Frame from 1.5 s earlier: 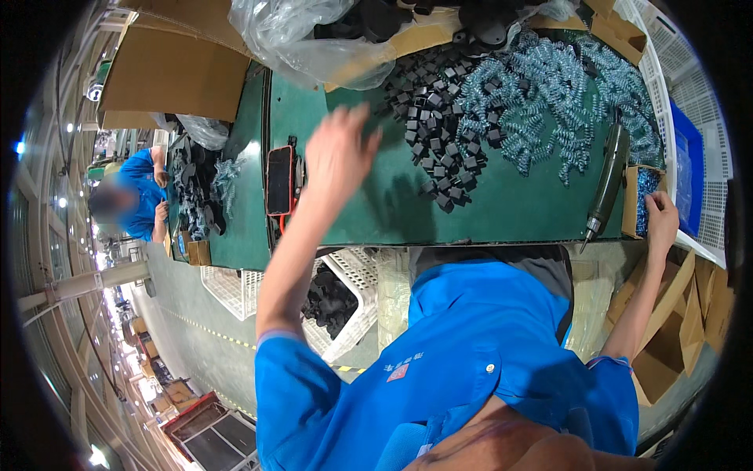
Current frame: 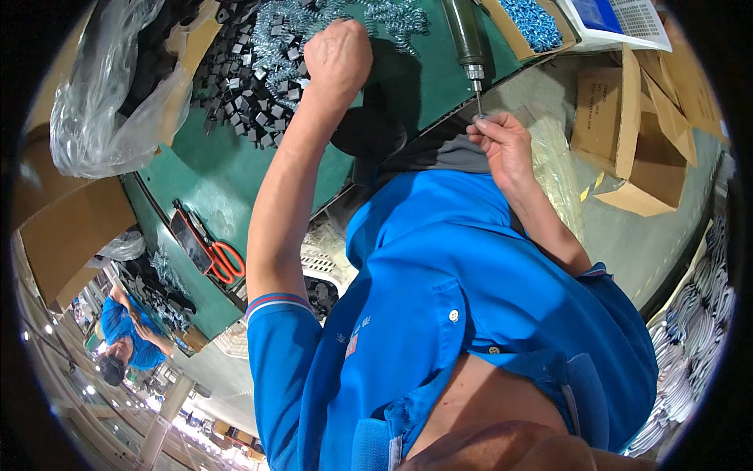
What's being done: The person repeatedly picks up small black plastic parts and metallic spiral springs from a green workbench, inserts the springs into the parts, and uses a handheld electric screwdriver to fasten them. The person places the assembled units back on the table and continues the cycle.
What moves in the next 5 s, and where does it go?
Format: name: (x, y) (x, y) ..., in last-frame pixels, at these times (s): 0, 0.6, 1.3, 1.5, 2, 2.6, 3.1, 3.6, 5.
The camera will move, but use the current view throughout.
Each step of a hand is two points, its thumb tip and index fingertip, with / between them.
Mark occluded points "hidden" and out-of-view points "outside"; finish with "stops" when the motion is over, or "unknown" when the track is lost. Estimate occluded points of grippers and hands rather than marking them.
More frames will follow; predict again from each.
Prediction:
round black plastic housing: (369, 132) (369, 132) (369, 132) (369, 132) (369, 132) (369, 132) (369, 132) (369, 132) (358, 153)
metal coil spring: hidden (346, 48) (321, 68) (329, 67) (347, 72) (372, 82) (363, 88) (376, 86) hidden
small black plastic block: hidden hidden hidden hidden hidden hidden hidden (396, 61) (370, 98)
left hand: (366, 44)/(349, 41) (328, 48)/(335, 37) (320, 66)/(320, 57) (329, 68)/(333, 63) (338, 60)/(348, 67) (378, 89)/(368, 77) (369, 93)/(359, 83) (382, 90)/(372, 79) (333, 122)/(362, 112)
right hand: (481, 121)/(485, 121) (483, 120)/(482, 119) (491, 114)/(491, 103) (500, 105)/(498, 100) (361, 69)/(356, 60) outside outside (406, 74)/(391, 50) (364, 111)/(373, 95)

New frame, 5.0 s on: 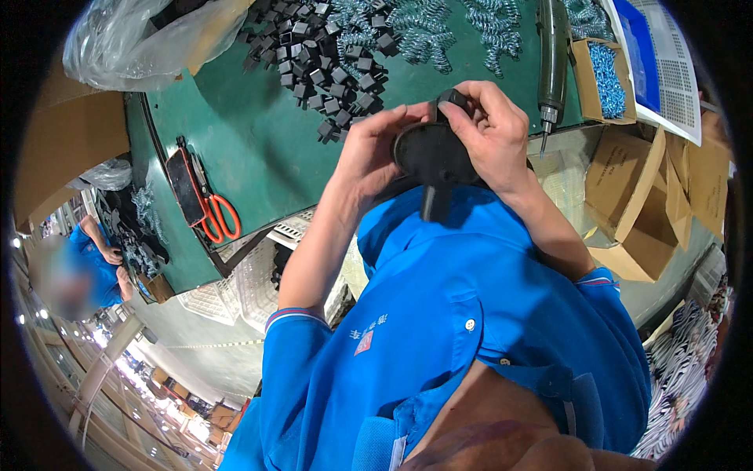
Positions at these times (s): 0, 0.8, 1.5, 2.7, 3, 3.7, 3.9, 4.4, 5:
dark green electric screwdriver: (552, 57) (552, 57) (552, 57) (597, 61) (556, 56) (547, 62) (551, 60) (593, 24) (552, 60)
round black plastic housing: (433, 153) (442, 201) (437, 135) (413, 133) (409, 135) (405, 133) (409, 133) (411, 135) (310, 252)
small black plastic block: (454, 100) (455, 138) (436, 109) hidden hidden hidden hidden hidden hidden
left hand: (401, 108)/(431, 108) (424, 150)/(441, 124) (438, 129)/(428, 96) (447, 121)/(440, 96) (448, 118)/(440, 97) (450, 118)/(440, 103) (450, 118)/(440, 105) (441, 121)/(436, 92) (326, 204)/(307, 174)
right hand: (443, 110)/(458, 98) (448, 153)/(456, 138) (458, 113)/(445, 104) (587, 51)/(581, 10) (533, 32)/outside (492, 54)/(505, 5) (460, 91)/(467, 50) (548, 44)/(552, 15) (608, 76)/(613, 75)

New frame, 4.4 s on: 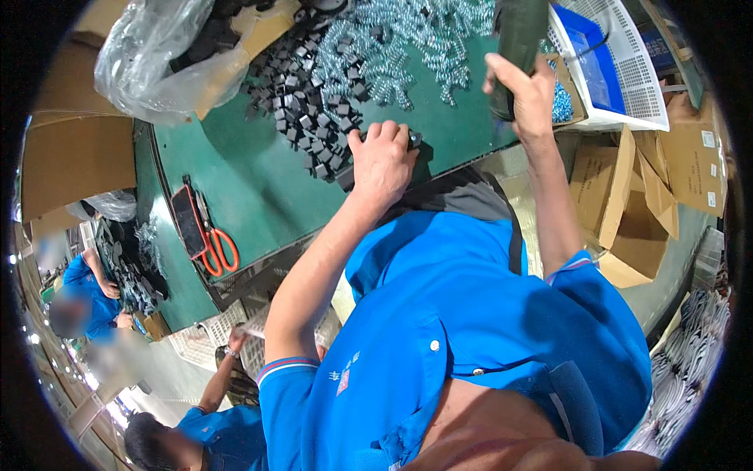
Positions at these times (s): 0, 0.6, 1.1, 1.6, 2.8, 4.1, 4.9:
dark green electric screwdriver: (518, 41) (494, 76) stops
round black plastic housing: (382, 162) (317, 252) (270, 366) (276, 348) hidden hidden hidden
round black plastic housing: hidden hidden hidden hidden (308, 12) (402, 154) (402, 154)
metal coil spring: hidden hidden hidden hidden hidden (398, 77) (407, 112)
left hand: (411, 155)/(404, 130) (315, 231)/(298, 203) (252, 355)/(250, 356) (262, 340)/(258, 347) (290, 16)/(284, 1) (404, 84)/(392, 78) (413, 121)/(407, 110)
right hand: (482, 68)/(487, 44) (556, 89)/(562, 87) (557, 75)/(560, 70) (559, 68)/(567, 68) (496, 184)/(496, 174) (492, 166)/(497, 154) (418, 45)/(416, 38)

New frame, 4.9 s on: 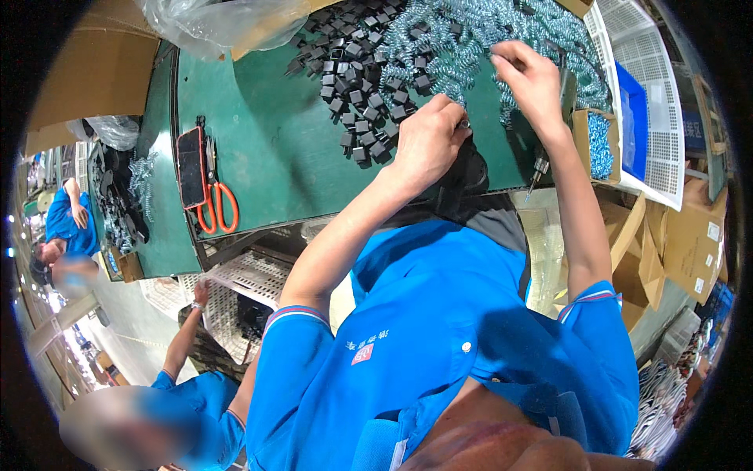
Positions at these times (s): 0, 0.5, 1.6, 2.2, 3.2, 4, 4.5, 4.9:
round black plastic housing: (461, 171) (461, 171) (453, 171) (460, 167) (468, 192) (469, 169) (464, 169) (461, 160)
small black plastic block: hidden (461, 28) (497, 122) (478, 121) (478, 148) (475, 144) hidden hidden
left hand: (466, 132)/(463, 120) (460, 131)/(453, 99) (442, 148)/(428, 121) (454, 162)/(440, 139) (449, 150)/(463, 137) (466, 159)/(468, 122) (471, 164)/(470, 136) (469, 164)/(477, 137)
right hand: (494, 59)/(492, 50) (461, 36)/(461, 19) (498, 130)/(500, 106) (473, 124)/(477, 110) (477, 158)/(487, 143) (483, 160)/(484, 144) (485, 160)/(480, 145) (487, 166)/(489, 142)

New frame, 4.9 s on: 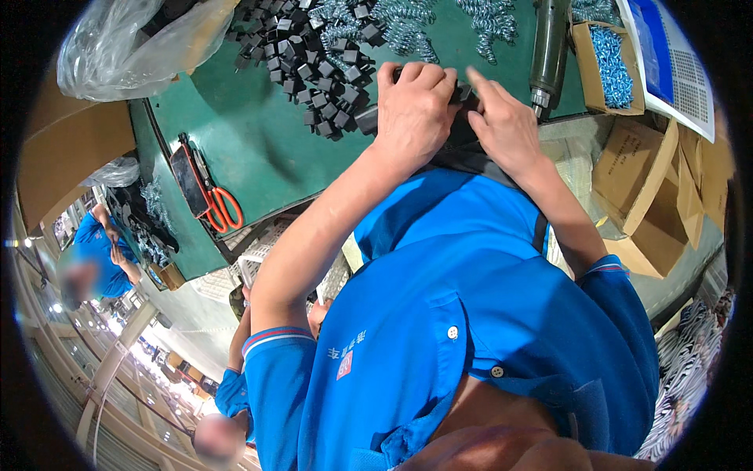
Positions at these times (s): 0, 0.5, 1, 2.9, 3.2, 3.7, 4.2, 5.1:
dark green electric screwdriver: (549, 49) (549, 49) (549, 49) (567, 24) (565, 18) (558, 21) (548, 40) (548, 40)
round black plastic housing: (435, 108) (432, 103) (426, 104) (427, 97) (430, 98) (385, 134) (335, 178) hidden
left hand: (454, 107)/(454, 75) (463, 100)/(458, 66) (459, 102)/(457, 79) (469, 98)/(462, 84) (469, 100)/(461, 87) unknown
right hand: (476, 105)/(473, 78) (483, 97)/(485, 66) (512, 87)/(529, 56) (499, 33)/outside (478, 52)/outside (541, 51)/(560, 25) (617, 55)/(623, 57) (619, 76)/(624, 81)

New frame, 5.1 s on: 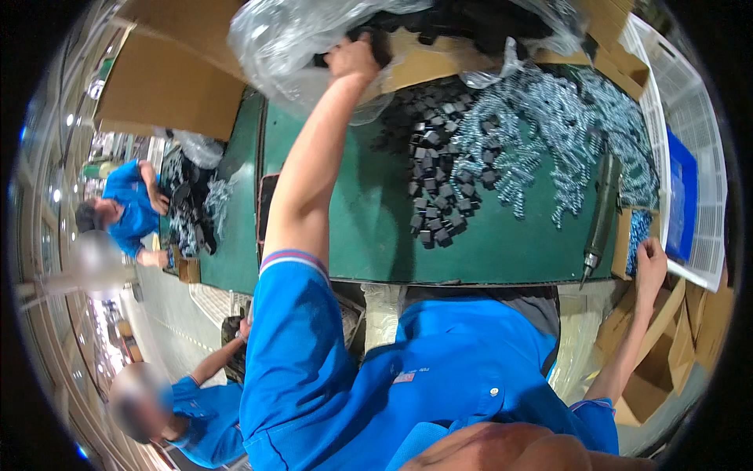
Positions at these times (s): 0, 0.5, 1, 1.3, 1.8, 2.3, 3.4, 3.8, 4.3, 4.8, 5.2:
round black plastic housing: (367, 49) (491, 133) (529, 271) stops
metal coil spring: hidden hidden hidden hidden hidden hidden (532, 225) (547, 242) (537, 240) (532, 218) hidden
left hand: (362, 60)/(365, 34) (441, 147)/(463, 119) (481, 281)/(513, 265) (458, 238)/(467, 222) (491, 188)/(496, 178) (493, 179)/(493, 168) (528, 228)/(530, 217) (544, 250)/(546, 236) (532, 238)/(533, 236) (534, 223)/(530, 215) (530, 234)/(525, 228)
right hand: (643, 244)/(645, 248) (585, 310)/(582, 311) (574, 292)/(571, 290) (577, 292)/(573, 292) (578, 293)/(574, 294) (576, 297)/(574, 298) (578, 293)/(575, 290) (585, 276)/(584, 259) (547, 244)/(543, 239) (634, 136)/(643, 126) (629, 129)/(637, 134)

